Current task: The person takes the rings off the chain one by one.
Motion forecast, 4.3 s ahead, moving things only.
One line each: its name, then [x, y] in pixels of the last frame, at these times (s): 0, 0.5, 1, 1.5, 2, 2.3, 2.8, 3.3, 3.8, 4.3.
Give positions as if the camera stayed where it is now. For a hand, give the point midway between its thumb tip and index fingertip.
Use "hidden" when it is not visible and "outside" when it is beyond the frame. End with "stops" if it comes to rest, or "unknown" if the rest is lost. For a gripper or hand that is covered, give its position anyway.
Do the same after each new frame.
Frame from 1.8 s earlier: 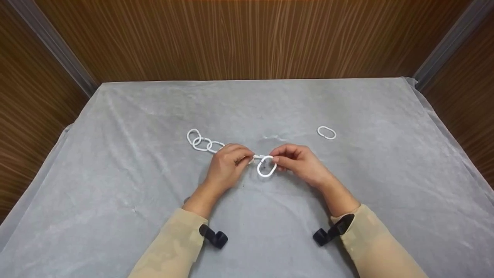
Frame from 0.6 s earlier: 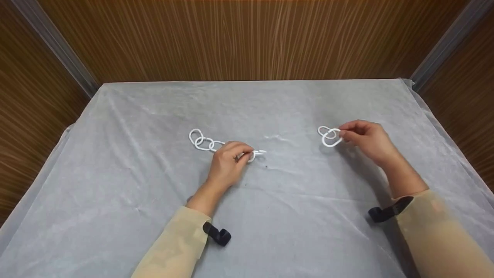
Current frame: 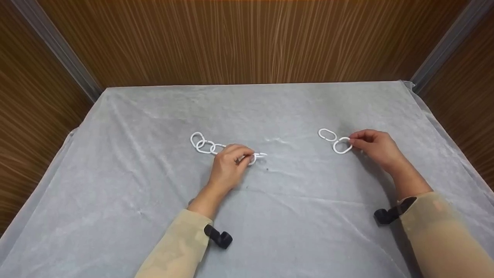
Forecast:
right hand: [353, 138] [354, 138] [345, 131] [304, 134] [283, 146] [278, 150] [276, 154] stops

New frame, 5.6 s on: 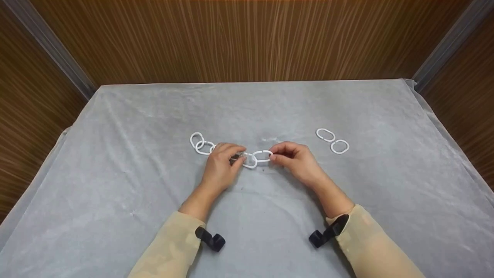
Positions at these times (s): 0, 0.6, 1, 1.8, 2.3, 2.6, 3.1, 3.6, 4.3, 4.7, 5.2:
white oval plastic ring: [249, 161] [248, 161] [249, 161] [256, 164] [259, 165] stops
left hand: [250, 151] [248, 151] [249, 152] [256, 156] [258, 158] stops

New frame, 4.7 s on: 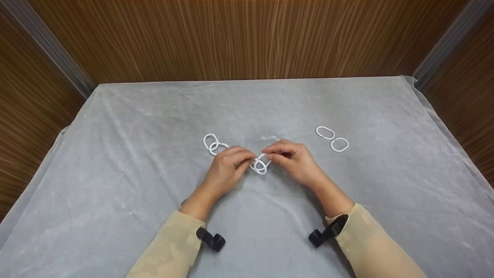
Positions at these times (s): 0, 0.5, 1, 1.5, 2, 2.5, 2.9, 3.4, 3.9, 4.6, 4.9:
white oval plastic ring: [262, 161] [263, 162] [263, 163] [263, 163] [265, 161] [273, 152] [292, 142] [305, 141] stops
right hand: [269, 153] [269, 153] [269, 153] [269, 154] [271, 152] [281, 142] [299, 131] [313, 130] [314, 131] stops

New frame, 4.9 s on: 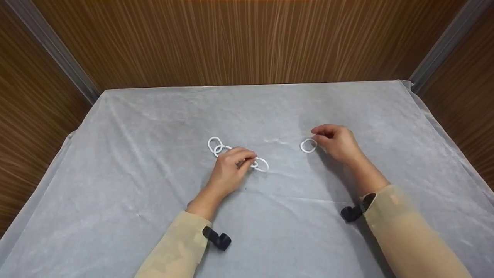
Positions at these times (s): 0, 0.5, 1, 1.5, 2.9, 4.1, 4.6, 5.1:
white plastic ring chain: [228, 149] [229, 150] [229, 150] [230, 149] [231, 150] [232, 150] [236, 153] [240, 155]
white oval plastic ring: [260, 164] [261, 164] [261, 163] [262, 163] [264, 163] [264, 163] [268, 156] [271, 154]
right hand: [318, 133] [302, 136] [285, 148] [277, 156] [274, 161] [275, 161] [279, 154] [282, 151]

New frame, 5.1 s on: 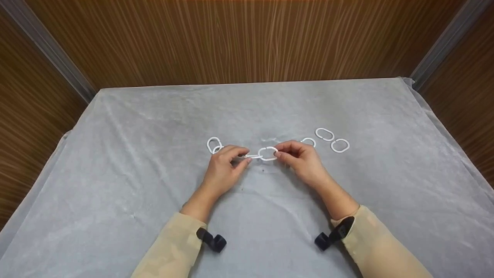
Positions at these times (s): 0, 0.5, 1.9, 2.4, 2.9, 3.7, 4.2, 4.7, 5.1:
white oval plastic ring: [269, 154] [269, 153] [269, 153] [269, 153] [268, 156] [265, 162] stops
right hand: [279, 151] [280, 151] [280, 151] [280, 151] [278, 151] [275, 156] [274, 157] stops

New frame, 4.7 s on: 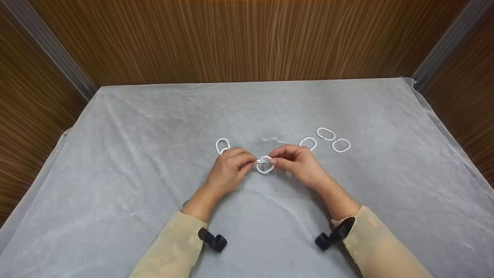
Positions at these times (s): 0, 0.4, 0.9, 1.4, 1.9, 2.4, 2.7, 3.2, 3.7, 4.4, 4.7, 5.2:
white oval plastic ring: [265, 164] [265, 165] [265, 166] [265, 166] [265, 166] [265, 166] [266, 166] [266, 167] [266, 164] [267, 161] [269, 160] [279, 142]
left hand: [261, 160] [261, 160] [261, 160] [261, 161] [260, 161] [260, 161] [260, 161] [259, 159] [255, 155] stops
right hand: [274, 158] [273, 159] [273, 159] [274, 159] [273, 159] [274, 160] [274, 159] [275, 158] [277, 156] [278, 154] [280, 152] [292, 136]

